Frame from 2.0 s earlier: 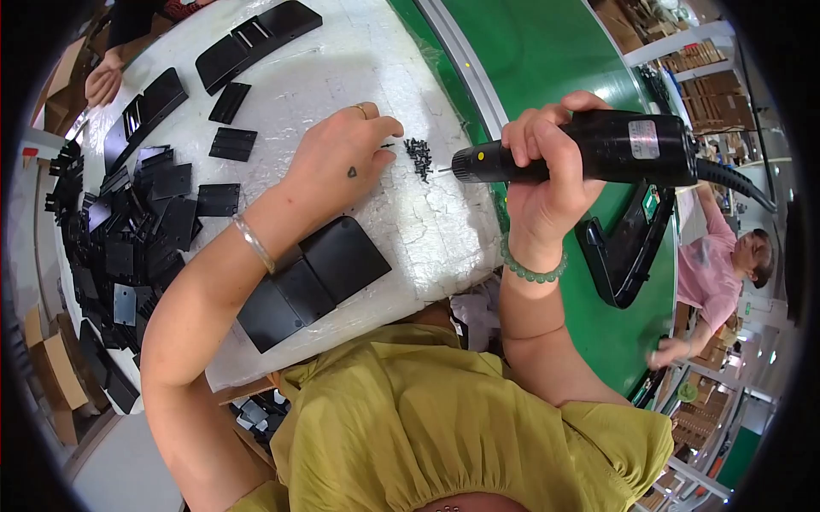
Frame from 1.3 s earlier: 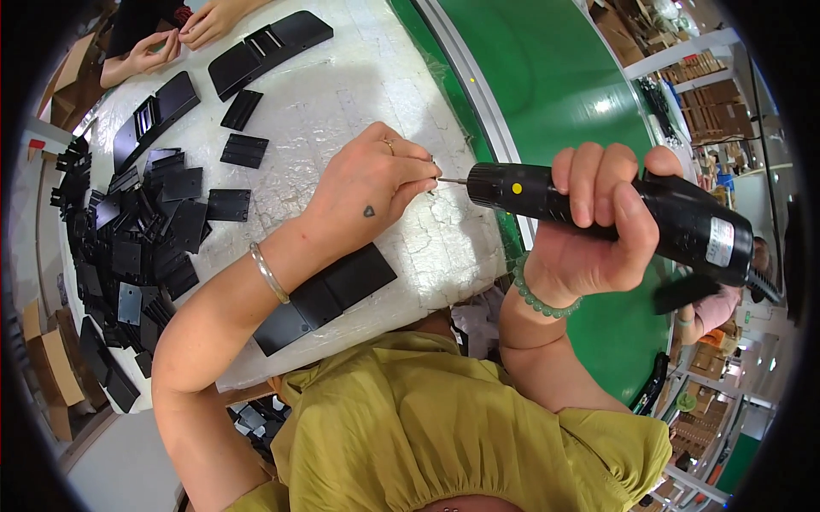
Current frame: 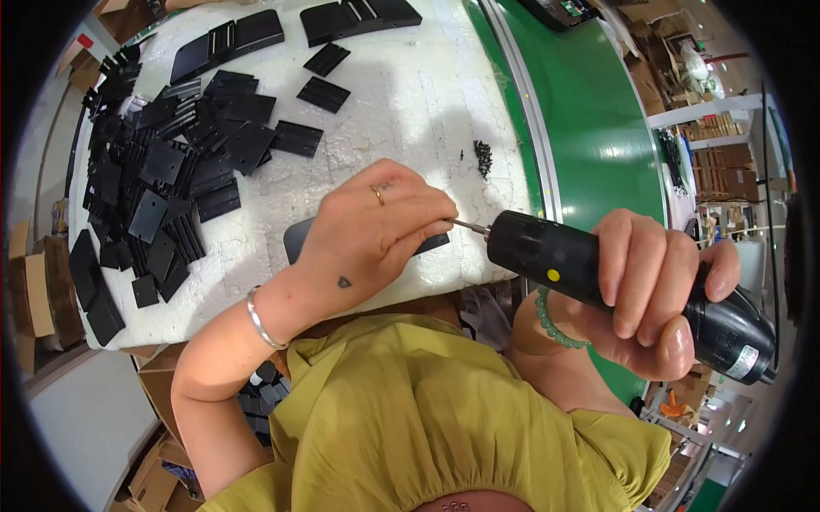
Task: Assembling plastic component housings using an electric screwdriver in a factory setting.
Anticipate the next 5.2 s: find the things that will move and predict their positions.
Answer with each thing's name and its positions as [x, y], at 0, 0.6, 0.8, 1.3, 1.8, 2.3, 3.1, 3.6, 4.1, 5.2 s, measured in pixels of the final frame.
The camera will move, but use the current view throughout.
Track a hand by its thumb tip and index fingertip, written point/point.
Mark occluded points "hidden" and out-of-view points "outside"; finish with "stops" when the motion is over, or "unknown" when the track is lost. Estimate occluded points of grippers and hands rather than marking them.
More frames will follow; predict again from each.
black electric screwdriver: [621, 282] [493, 313] [478, 320] [472, 328] [576, 263] [472, 180] [415, 190] [461, 136] [612, 209] [634, 181]
black plastic housing: [365, 241] [374, 235] [377, 236] [375, 231] [326, 151] [364, 194] [83, 297] [163, 460] hidden hidden
black plastic housing: [225, 42] [225, 42] [225, 42] [225, 42] [225, 42] [225, 42] [225, 42] [225, 42] [228, 43] [376, 232]
small black screw: [450, 220] [340, 279] hidden hidden hidden hidden hidden hidden hidden hidden
left hand: [437, 233]/[459, 204] [372, 248]/[351, 208] [376, 245]/[352, 210] [372, 238]/[353, 204] [303, 185]/[288, 151] [222, 158]/[302, 138] [94, 320]/[98, 311] [120, 430]/[114, 423] [199, 71]/[219, 20] [421, 192]/[439, 163]
right hand: [669, 340]/[718, 285] [455, 339]/[515, 281] [429, 352]/[494, 300] [401, 353]/[465, 301] [583, 264]/[622, 155] [398, 221]/[404, 135] [384, 190]/[379, 119] [418, 152]/[406, 97] [600, 202]/[599, 153] [632, 160]/[642, 127]

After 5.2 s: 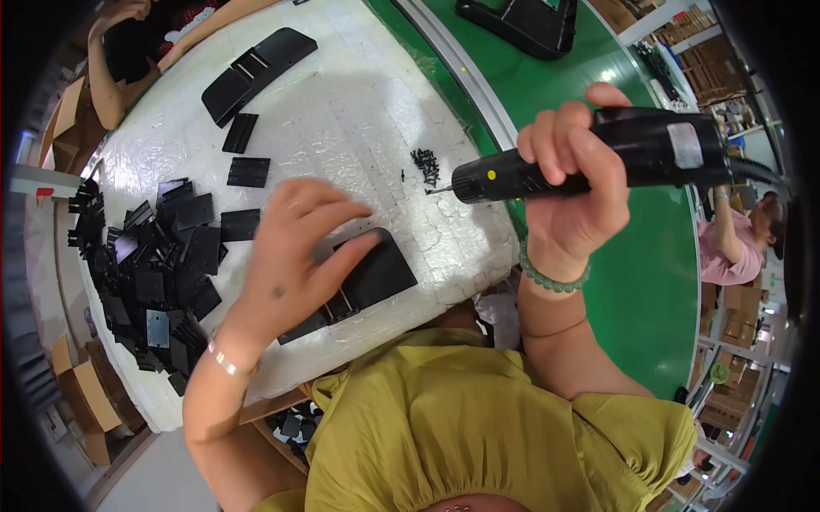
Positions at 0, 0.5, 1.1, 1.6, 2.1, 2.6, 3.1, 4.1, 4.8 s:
black electric screwdriver: [592, 159] [614, 191] [557, 290] [561, 253] [553, 272] [527, 261] [528, 263] [303, 378] [352, 293]
small black ribbed plate: [249, 172] [249, 172] [249, 172] [259, 171] [238, 185] [328, 279] [330, 294] [341, 295] [338, 289]
small black screw: hidden [429, 199] [402, 211] [348, 236] [340, 262] [358, 254] [364, 258] hidden hidden
left hand: [359, 245]/[364, 211] [424, 207]/[425, 195] [386, 228]/[390, 219] [272, 176]/[257, 158] [249, 188]/[242, 159] [330, 279]/[335, 251] [328, 280]/[333, 251] [352, 292]/[331, 262] [353, 294]/[331, 263]
right hand: [580, 131]/[584, 76] [652, 190]/[668, 104] [560, 343]/[638, 257] [584, 269]/[652, 156] [583, 280]/[646, 151] [601, 276]/[632, 186] [599, 278]/[626, 197] [283, 359]/[257, 310] [326, 293]/[308, 216]

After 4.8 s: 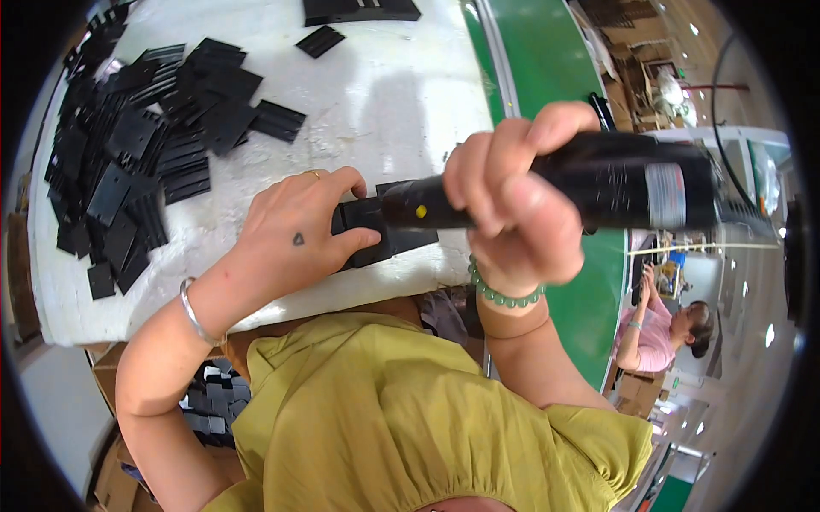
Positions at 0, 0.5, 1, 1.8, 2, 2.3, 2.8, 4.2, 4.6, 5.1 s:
black electric screwdriver: [551, 189] [609, 172] [602, 178] [627, 204] [633, 214] [643, 240] [635, 261] [474, 326] [576, 247] [517, 218]
black plastic housing: [365, 230] [360, 224] [369, 228] [369, 228] [369, 228] [369, 228] [369, 228] [353, 225] [346, 161] [391, 224]
small black screw: hidden hidden hidden [471, 164] [479, 162] [510, 167] [476, 187] hidden hidden hidden
left hand: [369, 238]/[358, 198] [343, 234]/[348, 182] [413, 192]/[424, 164] [464, 173]/[463, 164] [463, 168]/[467, 155] [479, 183]/[481, 168] [456, 201]/[459, 183] [357, 230]/[339, 192] [349, 192]/[323, 145] [291, 166]/[357, 163]
right hand: [520, 182]/[542, 121] [603, 146]/[622, 132] [592, 153]/[610, 139] [646, 201]/[663, 174] [656, 216]/[680, 187] [677, 265]/[704, 232] [678, 302]/[704, 264] [416, 361]/[481, 308] [602, 258]/[629, 158] [444, 282]/[468, 164]

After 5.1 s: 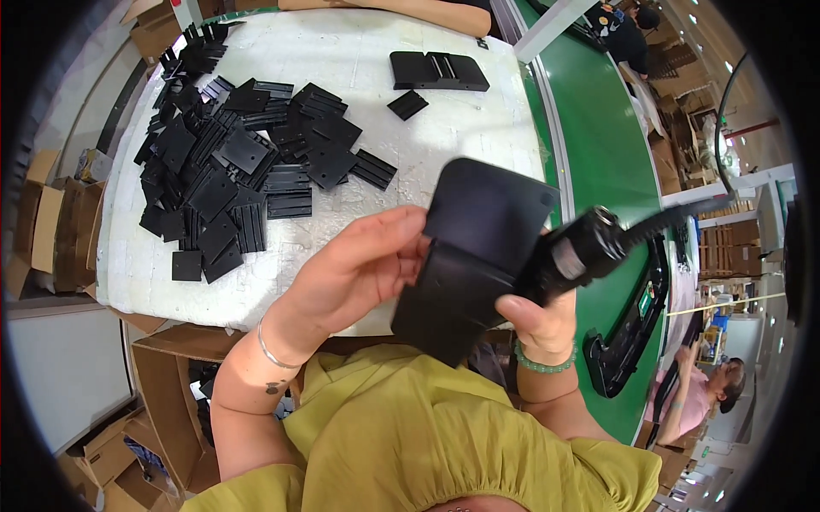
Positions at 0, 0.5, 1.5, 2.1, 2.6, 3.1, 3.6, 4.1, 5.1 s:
black electric screwdriver: [557, 266] [552, 267] [636, 273] [621, 242] [639, 260] [652, 281] [641, 293] [631, 276] [613, 271]
black plastic housing: [471, 260] [433, 270] [125, 252] stops
black plastic housing: [438, 70] [438, 70] [441, 66] [423, 264] [423, 278] stops
small black ribbed plate: [407, 105] [407, 105] [407, 105] [407, 105] [407, 105] [407, 105] [407, 105] [407, 105] [437, 242]
small black screw: hidden hidden hidden [538, 246] [534, 243] [553, 235] [548, 240] [530, 229] [504, 242]
left hand: [404, 211]/[446, 216] [373, 343]/[375, 305] [434, 93]/[434, 44] [402, 299]/[425, 233] [502, 248]/[524, 234] [520, 242]/[530, 231] [500, 257]/[509, 244] [489, 268]/[520, 227] [417, 240]/[447, 220]
right hand: [500, 311]/[525, 224] [514, 315]/[512, 208] [630, 272]/[631, 231] [611, 226]/[617, 205] [645, 253]/[655, 221] [679, 296]/[701, 255] [658, 334]/[687, 296] [647, 310]/[672, 265] [651, 292]/[665, 251]

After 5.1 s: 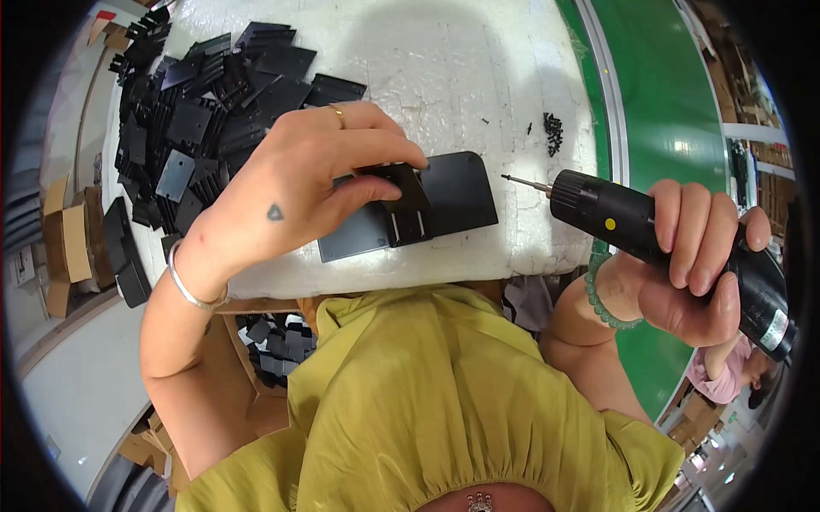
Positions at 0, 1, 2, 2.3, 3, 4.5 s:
black electric screwdriver: [673, 243] [675, 261] [503, 300] [474, 291] [650, 119] [573, 373]
small black ribbed plate: [400, 187] [407, 224] [417, 217] [416, 217] [409, 221] hidden
small black screw: [506, 177] [515, 191] hidden hidden hidden hidden
left hand: [382, 183]/[416, 151] [395, 220]/[427, 180] [424, 215]/[407, 177] [426, 214]/[408, 178] [429, 212]/[409, 148] [403, 196]/[392, 123]
right hand: [721, 296]/[753, 235] [719, 315]/[755, 260] [454, 277]/[494, 174] [408, 272]/[456, 188] [631, 82]/[644, 59] [571, 413]/[655, 336]

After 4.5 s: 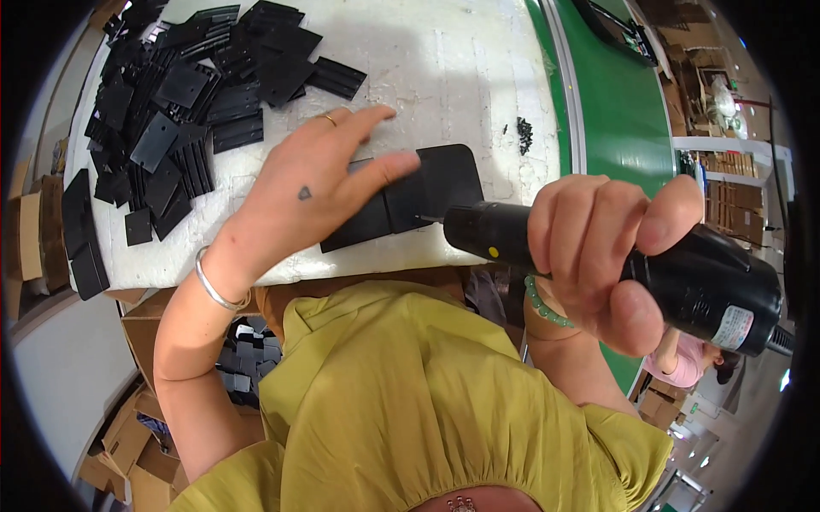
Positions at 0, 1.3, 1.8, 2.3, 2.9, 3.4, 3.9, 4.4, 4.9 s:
black electric screwdriver: [615, 262] [601, 169] [553, 154] [490, 168] [609, 157] [644, 184] [636, 194] [639, 200] [638, 203]
black plastic housing: [82, 234] [82, 234] [82, 234] [82, 234] [131, 355] hidden hidden hidden hidden
black plastic housing: [400, 198] [372, 88] [426, 131] [290, 129] [100, 360] hidden hidden hidden hidden
left hand: [399, 171]/[396, 103] [363, 131]/[330, 73] [243, 73]/[343, 56] [242, 256]/[240, 219] [111, 392]/[108, 380] [387, 147]/[399, 132] [481, 136]/[491, 132] [423, 135]/[426, 129] [428, 142]/[422, 135]
right hand: [621, 299]/[665, 216] [598, 156]/[611, 66] [458, 213]/[476, 94] [468, 187]/[459, 89] [607, 143]/[591, 90] [617, 161]/[624, 143] [614, 173]/[617, 150] [604, 177]/[615, 150] [603, 181]/[614, 156]

